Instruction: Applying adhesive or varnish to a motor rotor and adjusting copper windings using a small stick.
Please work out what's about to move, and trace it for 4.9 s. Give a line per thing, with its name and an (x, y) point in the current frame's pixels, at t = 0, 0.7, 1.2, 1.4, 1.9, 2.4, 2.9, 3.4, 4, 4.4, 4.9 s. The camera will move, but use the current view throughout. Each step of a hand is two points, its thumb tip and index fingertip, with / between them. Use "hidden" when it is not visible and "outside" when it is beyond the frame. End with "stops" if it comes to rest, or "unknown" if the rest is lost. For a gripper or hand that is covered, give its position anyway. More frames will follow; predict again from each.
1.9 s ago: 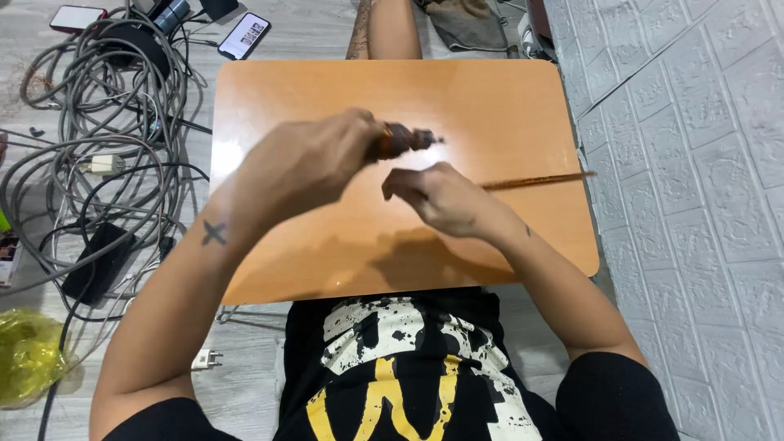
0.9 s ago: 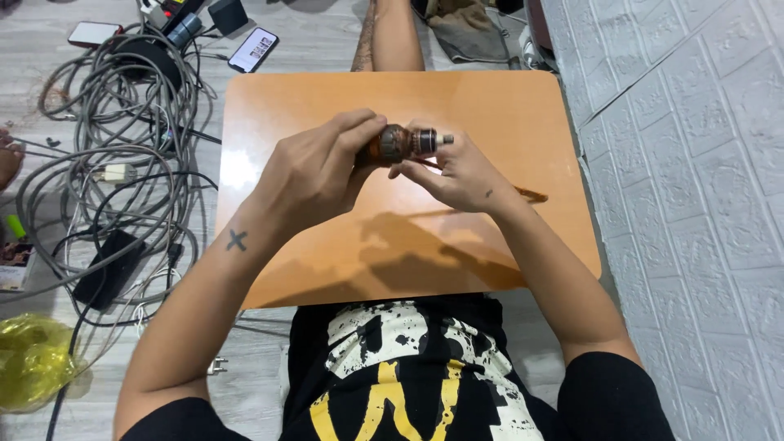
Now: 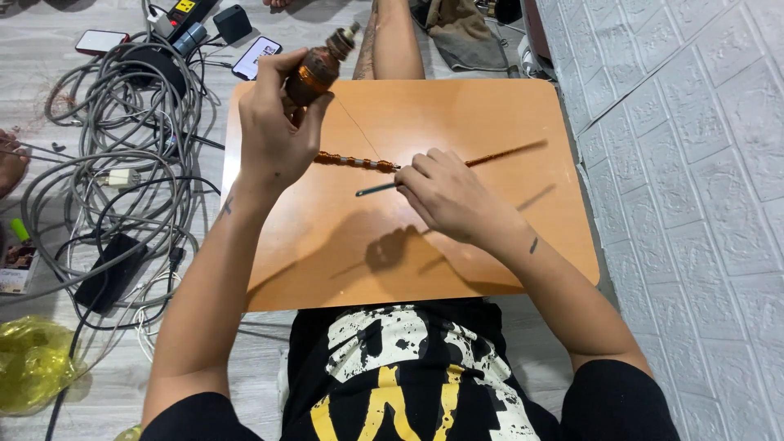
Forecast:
motor rotor with copper windings: (312, 76) (268, 76) (265, 80) (268, 80) (276, 83) (278, 85) (270, 84) (261, 82) (245, 79) (236, 79) (233, 80)
teal saw blade wrapped in copper wire: (453, 168) (445, 143) (447, 147) (459, 148) (468, 131) (486, 124) (486, 127) (510, 131) (501, 129) (474, 121) (500, 113)
left hand: (326, 96)/(306, 58) (284, 92)/(260, 69) (281, 93)/(258, 73) (284, 95)/(261, 74) (294, 95)/(278, 83) (294, 97)/(280, 83) (286, 97)/(273, 84) (276, 92)/(259, 77) (262, 88)/(245, 78) (253, 88)/(233, 78) (252, 87)/(230, 79)
right hand: (400, 187)/(404, 181) (398, 146)/(396, 135) (416, 132)/(411, 122) (423, 123)/(428, 112) (445, 114)/(451, 109) (465, 101)/(459, 84) (460, 100)/(459, 91) (441, 125)/(443, 121) (436, 146)/(436, 140) (439, 120)/(437, 110) (455, 128)/(445, 123)

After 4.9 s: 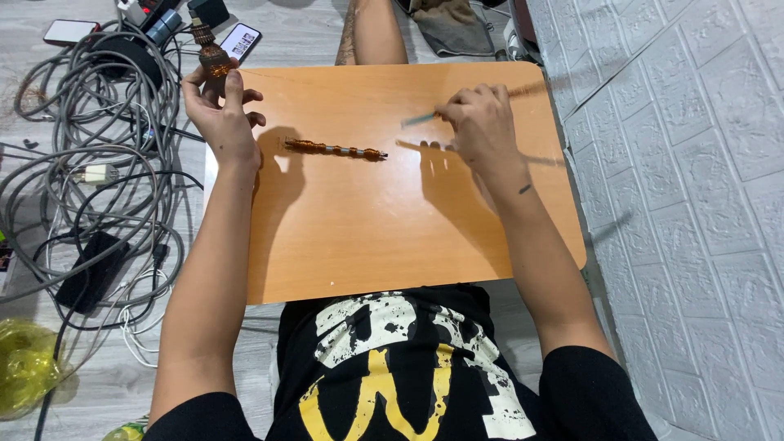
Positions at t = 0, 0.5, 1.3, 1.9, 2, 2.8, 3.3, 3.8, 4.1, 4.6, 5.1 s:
motor rotor with copper windings: (216, 65) (196, 64) (160, 54) (225, 89) (244, 96) (285, 136) (247, 178) (214, 177) (194, 179) (108, 89) (182, 37)
teal saw blade wrapped in copper wire: (492, 99) (493, 121) (504, 112) (563, 173) (566, 179) (530, 150) (543, 139) (533, 136) (541, 137) (509, 131) (487, 162)
left hand: (236, 72)/(212, 64) (214, 70)/(195, 67) (183, 55)/(157, 54) (243, 108)/(213, 72) (260, 112)/(226, 78) (301, 155)/(266, 106) (266, 196)/(228, 158) (237, 196)/(189, 159) (218, 195)/(165, 161) (136, 109)/(85, 68) (210, 63)/(176, 12)
right hand: (447, 114)/(437, 110) (449, 94)/(445, 80) (448, 167)/(437, 138) (512, 133)/(516, 129) (500, 155)/(506, 152) (510, 127)/(512, 139) (498, 109)/(500, 115) (493, 108)/(488, 98) (487, 124)/(481, 109) (459, 159)/(452, 149) (456, 185)/(442, 182)

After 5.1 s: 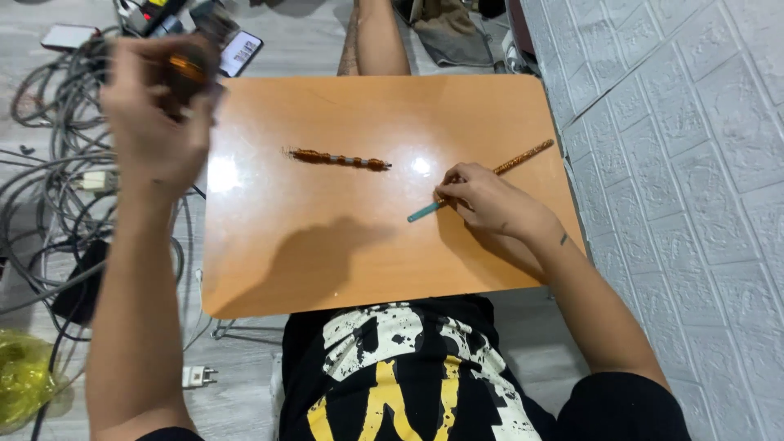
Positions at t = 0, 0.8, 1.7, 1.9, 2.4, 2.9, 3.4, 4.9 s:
motor rotor with copper windings: (186, 66) (332, 92) (348, 137) (357, 142) (377, 162) (352, 137) (379, 184) (365, 157)
teal saw blade wrapped in copper wire: (483, 180) (478, 182) (478, 182) (478, 182) (478, 182) (478, 182) (478, 182) (436, 198)
left hand: (212, 89)/(181, 43) (333, 113)/(329, 73) (321, 142)/(332, 118) (338, 150)/(333, 132) (361, 150)/(357, 160) (331, 135)/(328, 132) (357, 172)/(357, 175) (360, 156)/(361, 130)
right hand: (452, 202)/(439, 198) (356, 133)/(352, 132) (393, 136)/(359, 124) (395, 120)/(362, 111) (378, 121)/(370, 126) (379, 184)/(370, 191) (378, 161)/(363, 171) (391, 188)/(379, 176)

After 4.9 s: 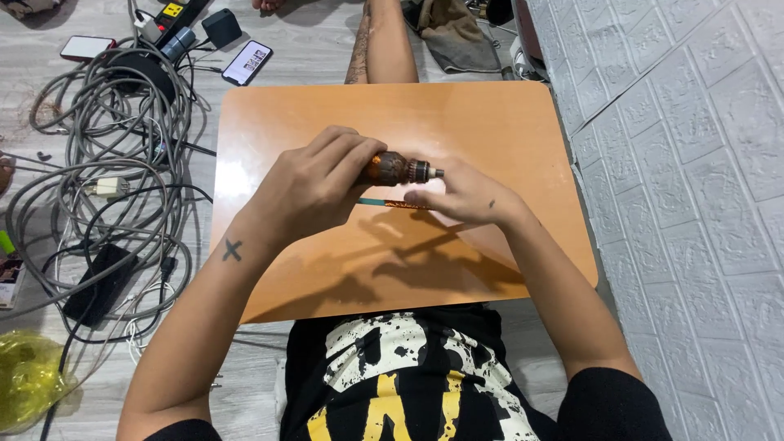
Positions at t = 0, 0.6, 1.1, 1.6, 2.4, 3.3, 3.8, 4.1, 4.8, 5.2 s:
motor rotor with copper windings: (382, 168) (330, 110) (337, 123) (397, 187) (371, 151) (387, 207) (393, 212) (397, 220) (402, 229) (382, 192)
teal saw blade wrapped in copper wire: (453, 208) (434, 170) (435, 177) (458, 132) (492, 183) (482, 176) (466, 179) (467, 175) (455, 187) (463, 188)
left hand: (377, 166)/(378, 141) (339, 131)/(328, 96) (339, 141)/(332, 108) (387, 188)/(388, 174) (356, 165)/(351, 136) (374, 220)/(379, 186) (383, 227)/(395, 196) (387, 233)/(394, 205) (389, 236)/(411, 208) (378, 206)/(388, 168)
right hand: (408, 198)/(394, 185) (390, 189)/(388, 186) (391, 181)/(385, 179) (417, 134)/(406, 124) (425, 174)/(408, 169) (450, 176)/(452, 172) (429, 183)/(438, 181) (422, 182)/(410, 168) (423, 189)/(404, 171) (416, 186)/(410, 183)

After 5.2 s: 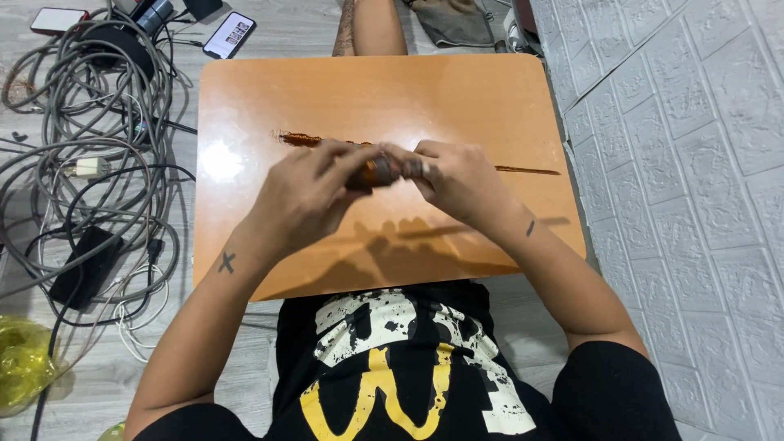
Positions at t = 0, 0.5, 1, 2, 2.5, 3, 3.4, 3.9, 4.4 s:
motor rotor with copper windings: (371, 172) (328, 123) (314, 94) (456, 134) (434, 125) (465, 125) (442, 154) (427, 184) (417, 220)
teal saw blade wrapped in copper wire: (456, 167) (444, 156) (424, 139) (442, 185) stops
short banded copper wire bundle: (318, 141) (318, 141) (318, 141) (318, 141) (318, 141) (318, 141) (318, 141) (318, 141) (295, 151)
left hand: (368, 186)/(377, 145) (329, 145)/(333, 105) (310, 112)/(318, 83) (454, 146)/(469, 126) (443, 135)/(459, 115) (462, 138)/(478, 117) (438, 165)/(453, 148) (416, 196)/(434, 172) (408, 229)/(416, 204)
right hand: (407, 165)/(401, 162) (394, 149)/(389, 148) (395, 131)/(392, 124) (604, 323)/(606, 320) unknown

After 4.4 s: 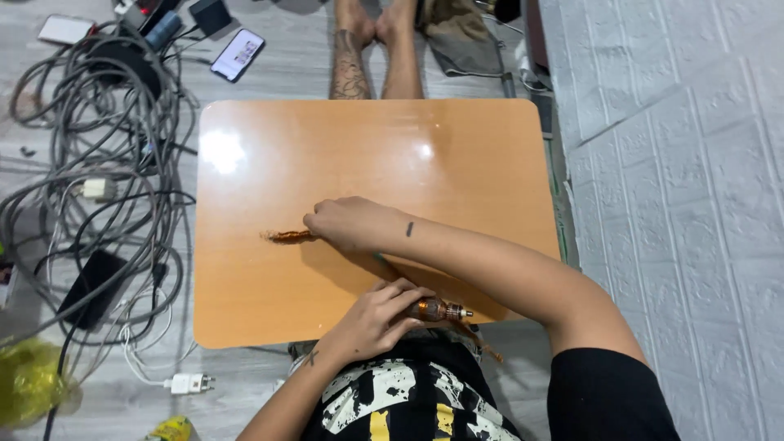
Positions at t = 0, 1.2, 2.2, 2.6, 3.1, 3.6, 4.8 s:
motor rotor with copper windings: (428, 309) (373, 222) (322, 129) (308, 134) (294, 131) (293, 128) (279, 134)
teal saw blade wrapped in copper wire: (441, 309) (430, 273) (430, 211) (427, 212) (414, 212) (427, 212) (416, 215)
short banded copper wire bundle: (314, 235) (476, 149) stops
left hand: (419, 319)/(427, 291) (381, 239)/(380, 201) (319, 142)/(320, 123) (306, 143)/(309, 128) (297, 140)/(293, 130) (298, 142)/(295, 129) (288, 149)/(269, 122)
right hand: (332, 229)/(322, 226) (390, 242)/(388, 242) (379, 215)/(376, 193) (374, 214)/(374, 203) (370, 220)/(370, 211) (378, 216)/(382, 210) (366, 219)/(376, 214)

